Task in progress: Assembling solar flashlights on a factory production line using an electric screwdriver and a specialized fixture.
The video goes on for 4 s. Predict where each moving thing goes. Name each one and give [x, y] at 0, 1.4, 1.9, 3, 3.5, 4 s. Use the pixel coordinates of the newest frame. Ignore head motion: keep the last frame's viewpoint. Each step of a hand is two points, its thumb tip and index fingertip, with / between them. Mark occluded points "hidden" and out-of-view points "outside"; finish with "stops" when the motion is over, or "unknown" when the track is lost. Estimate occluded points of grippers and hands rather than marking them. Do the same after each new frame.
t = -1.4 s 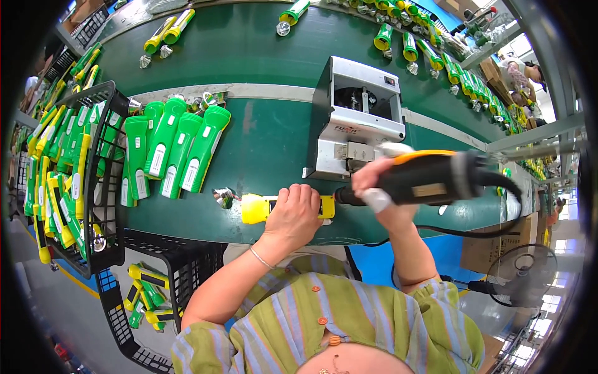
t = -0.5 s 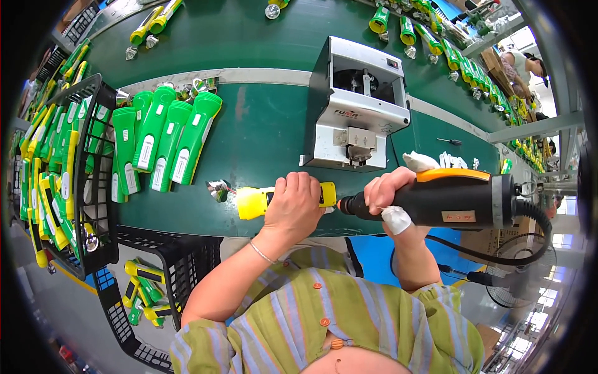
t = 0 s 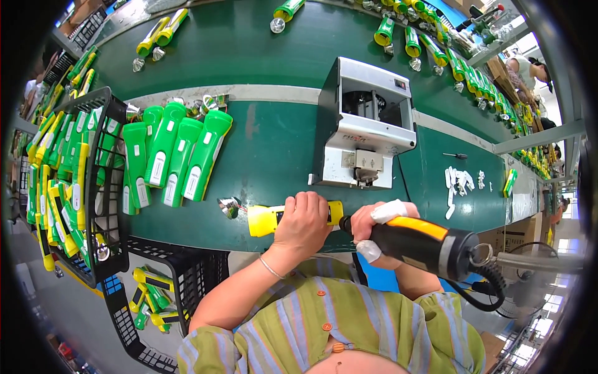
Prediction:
black and orange electric screwdriver: [416, 243] [440, 251] [474, 221] [415, 170] [389, 195] [394, 201]
green and yellow solar flashlight: [207, 154] [207, 154] [211, 192] [325, 218] [336, 221] [328, 222]
left hand: [328, 224]/[318, 203] [189, 253]/[169, 234] [208, 224]/[183, 209] [361, 230]/[359, 211] [367, 231]/[368, 223] [376, 229]/[358, 186]
right hand: [356, 249]/[377, 217] [406, 259]/[424, 213] [452, 228]/[447, 210] [344, 200]/[354, 189] [354, 184]/[355, 184] [333, 212]/[328, 204]

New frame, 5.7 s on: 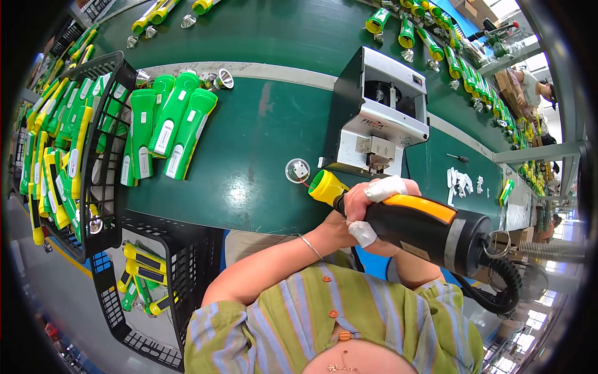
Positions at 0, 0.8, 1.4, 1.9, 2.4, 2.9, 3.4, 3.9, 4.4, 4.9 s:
black and orange electric screwdriver: [416, 227] [479, 168] [441, 177] [427, 185] [484, 159] [458, 210] [427, 229] [427, 232] [422, 235] [435, 216]
green and yellow solar flashlight: [346, 203] [308, 198] [307, 198] [307, 197] [308, 198] [307, 198] [305, 198] [306, 199] [304, 202] [157, 257]
left hand: [358, 173]/[376, 185] [325, 203]/[328, 184] [335, 213]/[326, 191] [336, 213]/[328, 191] [331, 212]/[332, 188] [333, 213]/[329, 192] [333, 213]/[329, 193] [333, 207]/[330, 192] [330, 208]/[328, 193] [185, 258]/[166, 226]
right hand: [349, 229]/[371, 195] [432, 162]/[436, 154] [384, 186]/[392, 177] [369, 195]/[380, 186] [439, 160]/[436, 156] [418, 220]/[419, 207] [369, 235]/[390, 204] [371, 237]/[395, 205] [373, 246]/[394, 209] [439, 225]/[407, 216]

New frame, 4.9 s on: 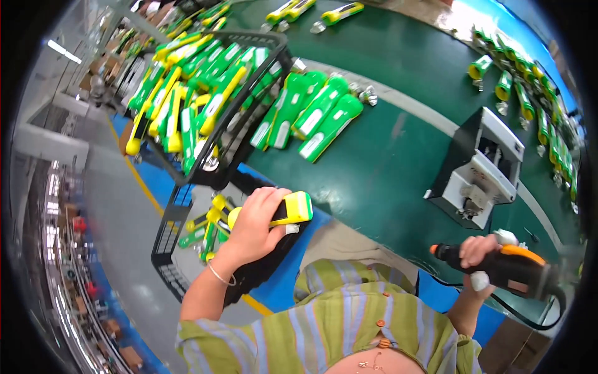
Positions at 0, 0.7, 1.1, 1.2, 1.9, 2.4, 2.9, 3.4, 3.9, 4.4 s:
black and orange electric screwdriver: [497, 266] [506, 264] [504, 283] [510, 287] [537, 245] [522, 230] [518, 230] [510, 221] [499, 247] [494, 241]
green and yellow solar flashlight: [271, 211] [356, 13] [343, 32] stops
green and yellow solar flashlight: [331, 127] [331, 127] [329, 134] [327, 131] [394, 206] [427, 240] stops
left hand: [289, 225]/[290, 192] [348, 76]/[360, 74] [337, 143]/[336, 141] [333, 142]/[328, 140] [400, 223]/[417, 204] [437, 266]/[448, 251] [439, 265]/[448, 253] [439, 265]/[449, 254] [435, 271]/[433, 271] [445, 267]/[451, 261]
right hand: [498, 271]/[478, 260] [485, 265]/[497, 238] [488, 283]/[495, 261] [492, 287]/[494, 269] [516, 238]/[504, 228] [483, 224]/[488, 216] [492, 229]/[490, 221] [477, 219]/[478, 215] [455, 236]/[475, 212] [473, 234]/[475, 217]

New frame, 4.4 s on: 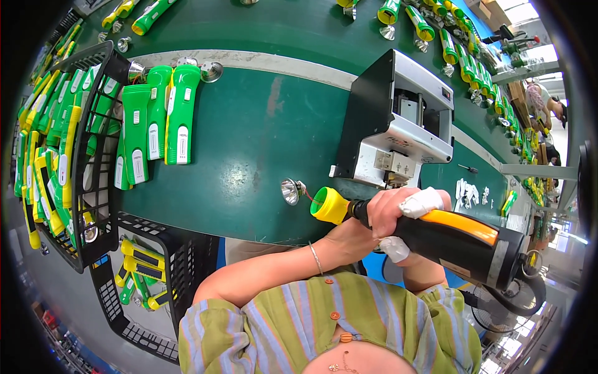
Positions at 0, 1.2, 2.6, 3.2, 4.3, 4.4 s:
black and orange electric screwdriver: [441, 238] [460, 260] [427, 272] [500, 169] [481, 231] [484, 235]
green and yellow solar flashlight: [350, 217] [352, 214] [352, 216] [305, 194] [311, 198] [312, 198]
left hand: [379, 236]/[384, 228] [388, 237]/[396, 224] [399, 256]/[403, 243] [336, 210]/[335, 187] [350, 214]/[359, 198] [351, 214]/[359, 204]
right hand: [409, 236]/[407, 209] [406, 271]/[414, 255] [363, 271]/[383, 241] [454, 177]/[453, 172] [452, 246]/[453, 217] [456, 257]/[461, 222]

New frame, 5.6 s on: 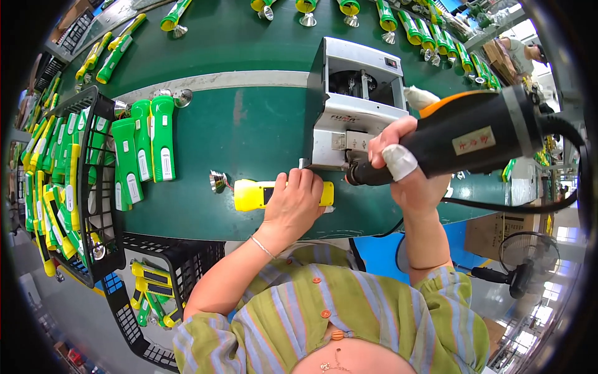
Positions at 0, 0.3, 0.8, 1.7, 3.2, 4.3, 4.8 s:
black and orange electric screwdriver: [448, 140] [426, 149] [406, 168] [455, 178] [421, 231] [430, 195] [430, 198]
green and yellow solar flashlight: [283, 194] [284, 194] [284, 194] [298, 199] [298, 201] [214, 132] [170, 7]
left hand: [319, 206]/[312, 183] [322, 205]/[312, 183] [323, 205]/[313, 185] [333, 210]/[328, 187] [332, 210]/[328, 188] [236, 151]/[229, 106] [182, 3]/outside
right hand: [385, 149]/[390, 144] [361, 160]/[370, 156] [336, 184]/[345, 176] [402, 186]/[406, 174] [370, 241]/[394, 202] [395, 201]/[409, 167] [397, 201]/[413, 169]

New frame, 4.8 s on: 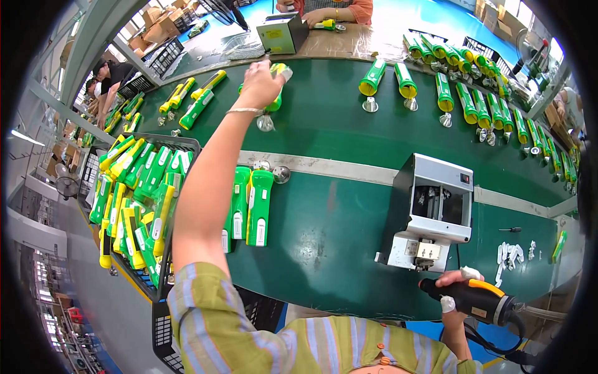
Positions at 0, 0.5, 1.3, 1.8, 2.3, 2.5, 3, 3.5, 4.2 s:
black and orange electric screwdriver: [472, 299] [472, 297] [477, 296] [501, 290] [496, 291] [491, 294] [475, 285] [464, 293] [506, 295]
green and yellow solar flashlight: [275, 86] [286, 113] stops
green and yellow solar flashlight: [259, 208] [262, 211] [346, 288] [369, 291] [393, 290] [394, 291] [393, 289] [394, 289] [393, 296]
left hand: [284, 79]/[266, 68] [274, 218]/[258, 192] [342, 290]/[362, 281] [379, 297]/[388, 282] [409, 309]/[416, 289] [409, 310]/[416, 290] [414, 312]/[417, 291] [418, 314]/[419, 294] [421, 293]/[425, 285]
right hand: [444, 300]/[465, 272] [441, 299]/[463, 269] [445, 297]/[461, 272] [475, 296]/[462, 282] [457, 291]/[460, 279] [463, 293]/[453, 281] [423, 292]/[432, 279] [420, 298]/[425, 288] [514, 314]/[532, 257]

